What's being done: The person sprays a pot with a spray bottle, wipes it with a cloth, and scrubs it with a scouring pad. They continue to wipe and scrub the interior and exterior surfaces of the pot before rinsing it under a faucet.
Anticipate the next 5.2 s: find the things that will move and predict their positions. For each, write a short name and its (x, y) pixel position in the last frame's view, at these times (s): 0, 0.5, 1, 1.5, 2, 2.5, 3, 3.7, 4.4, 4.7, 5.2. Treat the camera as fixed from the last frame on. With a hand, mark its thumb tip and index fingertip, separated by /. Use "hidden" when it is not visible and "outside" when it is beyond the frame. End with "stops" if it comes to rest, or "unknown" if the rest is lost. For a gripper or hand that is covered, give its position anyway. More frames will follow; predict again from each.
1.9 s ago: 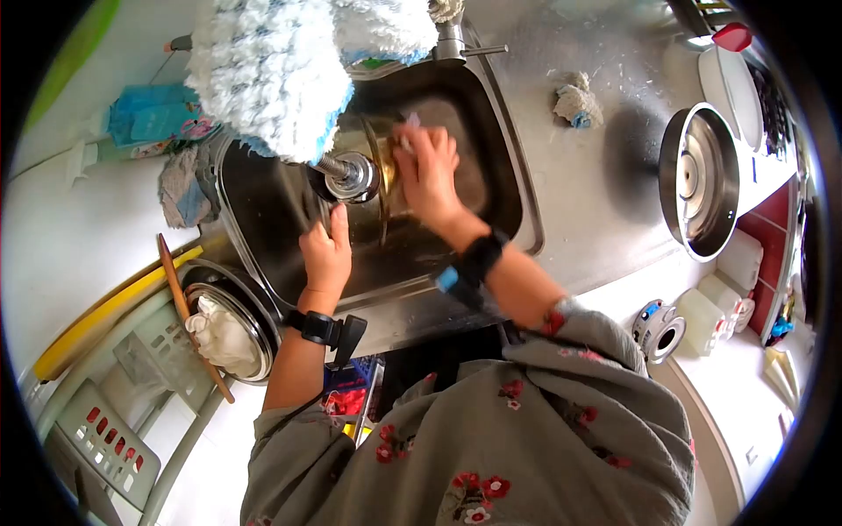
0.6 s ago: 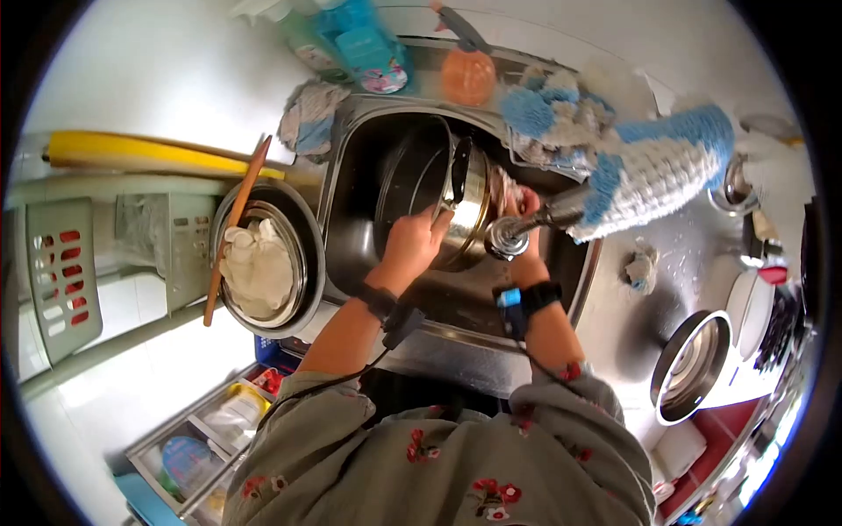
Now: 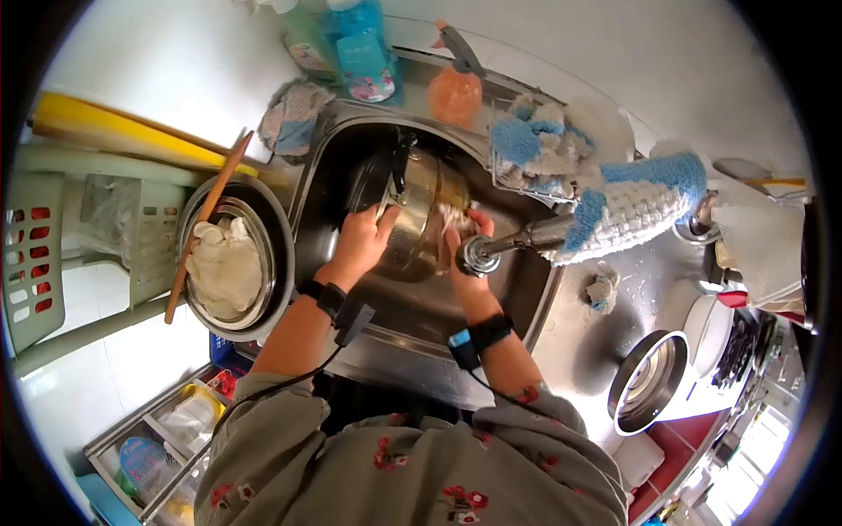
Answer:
small pinkish dishcloth: (455, 224) (463, 189) (452, 185) (459, 210) (458, 205) (451, 194) (451, 194) (458, 196) (455, 186) (448, 179) (445, 209)
right hand: (449, 226)/(469, 213) (466, 186)/(474, 182) (454, 189)/(467, 171) (458, 204)/(469, 186) (455, 206)/(464, 187) (452, 193)/(464, 180) (455, 189)/(463, 189) (461, 193)/(455, 199) (455, 186)/(460, 192) (451, 176)/(455, 182) (452, 197)/(460, 198)

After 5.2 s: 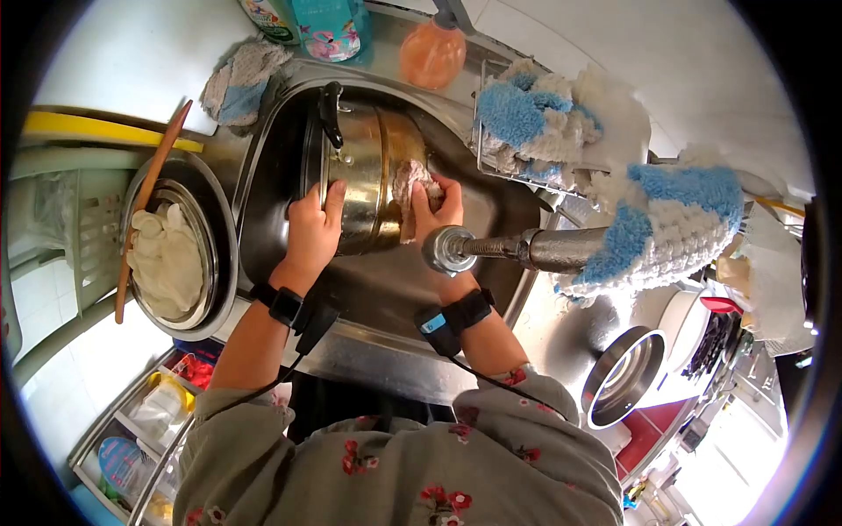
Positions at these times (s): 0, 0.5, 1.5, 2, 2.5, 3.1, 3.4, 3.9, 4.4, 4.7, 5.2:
stained stainless steel pot with black handles: (364, 178) (361, 176) (362, 224) (399, 232) (415, 225) (405, 233) stops
small pinkish dishcloth: (413, 188) (421, 151) (481, 272) (434, 243) (387, 216) (449, 165) (437, 169) (436, 167) (428, 164) (462, 197) (467, 252)
left hand: (343, 181)/(336, 197) (344, 186)/(336, 198) (291, 219)/(309, 226) (318, 187)/(338, 202) (341, 209)/(352, 221) (404, 255)/(359, 195) (409, 270)/(361, 190) unknown
right hand: (423, 174)/(431, 175) (425, 149)/(429, 152) (506, 248)/(494, 230) (449, 249)/(460, 221) (381, 271)/(372, 238) (433, 192)/(431, 166) (416, 197)/(410, 179) (424, 191)/(418, 186) (423, 184)/(412, 178) (451, 212)/(444, 204) (462, 235)/(485, 211)

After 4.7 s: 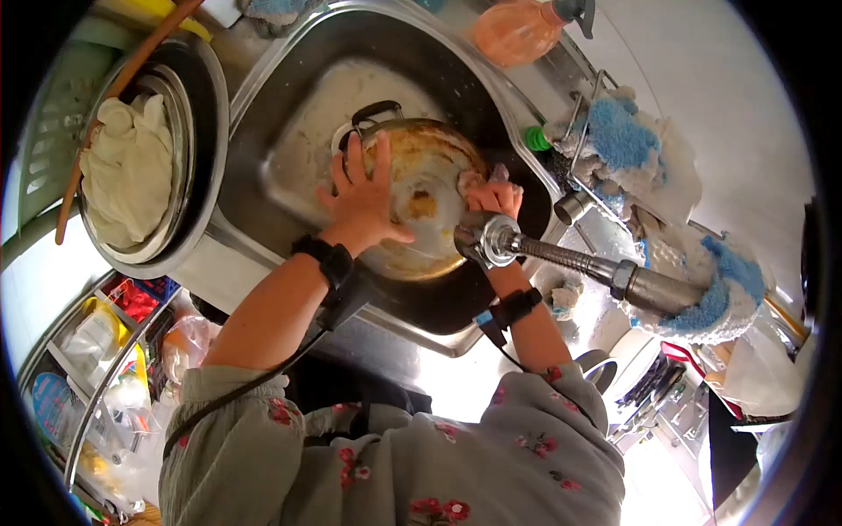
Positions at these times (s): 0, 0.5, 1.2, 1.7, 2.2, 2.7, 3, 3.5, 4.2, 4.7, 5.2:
stained stainless steel pot with black handles: (417, 200) (420, 204) (417, 200) (411, 197) (424, 209) (426, 212) (427, 211) (422, 211) (425, 209) (440, 217) (428, 206)
small pinkish dishcloth: (487, 181) (469, 236) (430, 225) (420, 114) (493, 151) (439, 274) (415, 278) (412, 251) stops
dark steel scouring pad: (554, 164) (554, 164) (554, 164) (554, 164) (554, 164) (554, 164) (554, 164) (555, 172) (460, 265) (458, 268) (488, 237)
left hand: (406, 239)/(382, 137) (407, 236)/(386, 134) (391, 232)/(381, 130) (388, 222)/(351, 130) (398, 230)/(362, 137) (398, 227)/(368, 138) (398, 227)/(366, 138) (396, 219)/(381, 139) (395, 219)/(381, 138) (424, 246)/(422, 149) (405, 234)/(405, 143)
right hand: (470, 193)/(466, 183) (468, 218)/(499, 202) (412, 252)/(409, 216) (369, 138)/(375, 125) (477, 160)/(483, 146) (463, 262)/(443, 252) (419, 301)/(414, 296) (555, 177)/(562, 177) (457, 281)/(486, 253) (440, 283)/(472, 269) (473, 262)/(490, 242)

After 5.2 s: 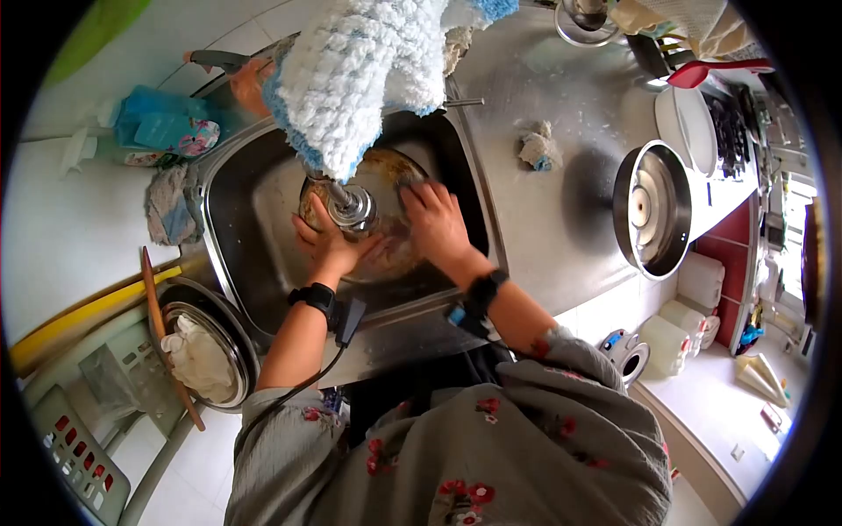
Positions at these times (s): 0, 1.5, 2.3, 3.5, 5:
right hand: (416, 214)/(407, 192) (413, 190)/(401, 171) (405, 181)/(399, 165) (413, 206)/(396, 181) (404, 184)/(398, 162)

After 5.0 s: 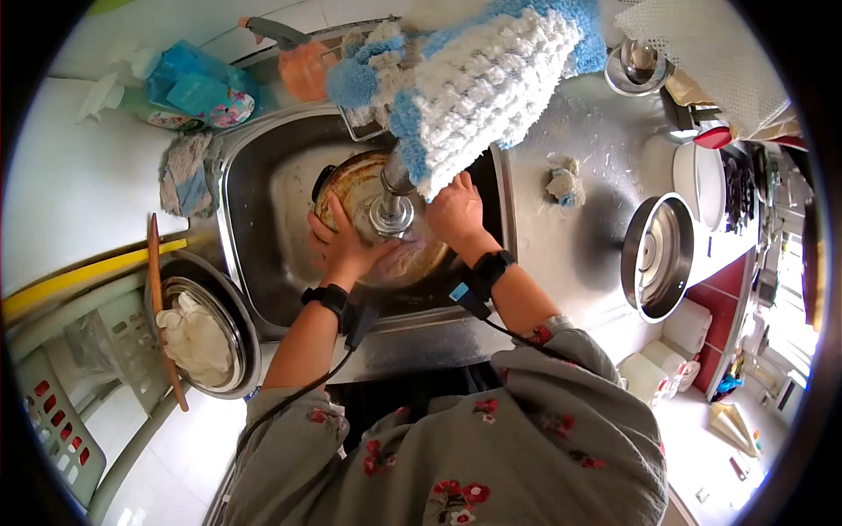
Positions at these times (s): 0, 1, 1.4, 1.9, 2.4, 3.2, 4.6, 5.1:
stained stainless steel pot with black handles: (383, 220) (382, 217) (379, 217) (374, 216) (374, 215) (375, 217) (365, 214) (356, 212)
dark steel scouring pad: hidden (448, 227) (451, 211) (427, 174) (412, 217) (413, 190) (429, 189) (436, 186)
left hand: (395, 249)/(329, 197) (383, 244)/(314, 196) (378, 242)/(311, 209) (379, 239)/(316, 204) (370, 242)/(304, 207) (374, 243)/(307, 194) (368, 242)/(303, 201) (359, 240)/(307, 212)
right hand: (434, 196)/(432, 173) (442, 217)/(442, 214) (443, 198)/(441, 201) (430, 173)/(430, 175) (411, 241)/(409, 221) (414, 223)/(409, 193) (414, 225)/(427, 193) (439, 183)/(429, 193)

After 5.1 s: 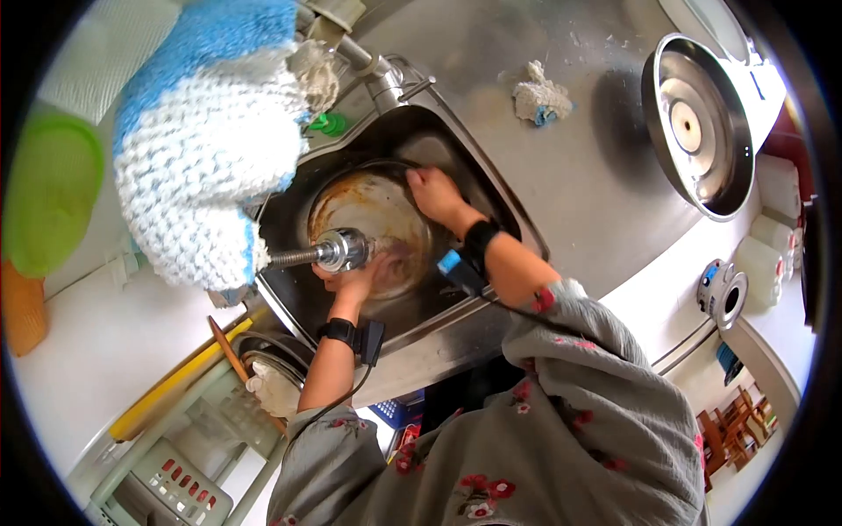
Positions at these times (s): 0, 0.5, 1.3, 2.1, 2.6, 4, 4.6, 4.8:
dark steel scouring pad: (412, 178) (414, 203) (366, 176) (386, 182) (398, 195) (418, 215) (398, 176) (400, 207)
left hand: (381, 257)/(329, 253) (372, 256)/(333, 250) (365, 286)/(312, 256) (370, 282)/(313, 251) (369, 281)/(305, 251) (312, 244)/(293, 240) (311, 264)/(331, 272) (327, 250)/(340, 252)
right hand: (410, 174)/(411, 186) (408, 207)/(409, 201) (373, 189)/(368, 187) (376, 183)/(377, 185) (388, 198)/(389, 188) (379, 239)/(409, 216) (383, 210)/(395, 163) (401, 250)/(388, 201)

